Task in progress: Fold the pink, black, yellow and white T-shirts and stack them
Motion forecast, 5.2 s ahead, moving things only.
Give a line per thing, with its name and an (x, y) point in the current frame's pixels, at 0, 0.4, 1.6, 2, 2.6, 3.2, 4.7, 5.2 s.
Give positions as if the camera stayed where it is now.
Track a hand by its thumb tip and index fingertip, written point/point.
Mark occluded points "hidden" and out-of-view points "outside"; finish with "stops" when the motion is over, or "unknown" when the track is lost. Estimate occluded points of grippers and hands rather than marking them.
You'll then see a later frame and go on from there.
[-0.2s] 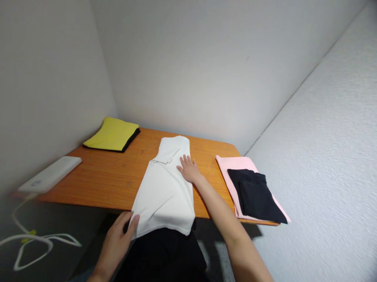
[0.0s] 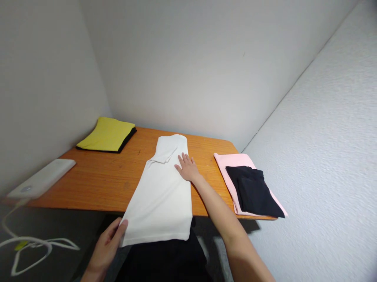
white T-shirt: (163, 193) (164, 196) (158, 192) (166, 181) (228, 173) (262, 186) (256, 191) (256, 191)
yellow T-shirt: (107, 134) (107, 134) (107, 134) (107, 134) (107, 134) (107, 134) (116, 105) (184, 185)
left hand: (131, 220)/(131, 220) (138, 225)/(131, 229) unknown
right hand: (176, 165)/(179, 156) (177, 166)/(180, 157) (197, 185)/(184, 183) (188, 187)/(193, 194) (228, 174)/(231, 171) (284, 194)/(289, 193) unknown

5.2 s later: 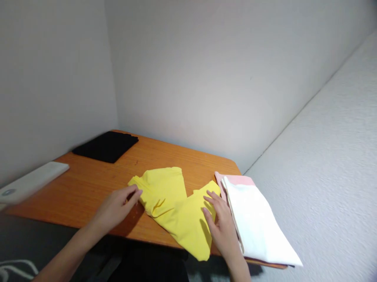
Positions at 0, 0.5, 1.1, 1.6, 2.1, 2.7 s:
yellow T-shirt: (177, 210) (177, 214) (153, 216) (152, 225) (171, 198) (176, 190)
left hand: (142, 194)/(138, 202) (158, 189)/(154, 189) (118, 183)/(125, 183) unknown
right hand: (207, 211)/(204, 201) (155, 177)/(160, 189) (198, 208)/(194, 206) unknown

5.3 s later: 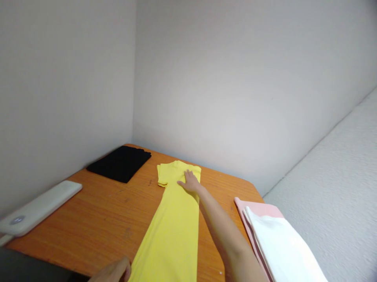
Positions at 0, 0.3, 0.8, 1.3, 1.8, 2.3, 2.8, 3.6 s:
yellow T-shirt: (174, 222) (176, 226) (179, 209) (184, 218) (184, 246) (184, 246) (184, 246) (180, 245)
right hand: (179, 180)/(186, 171) (168, 183)/(178, 168) (168, 184)/(178, 169) (170, 186)/(179, 177) (196, 178)/(197, 172) (188, 191)/(191, 181) outside outside

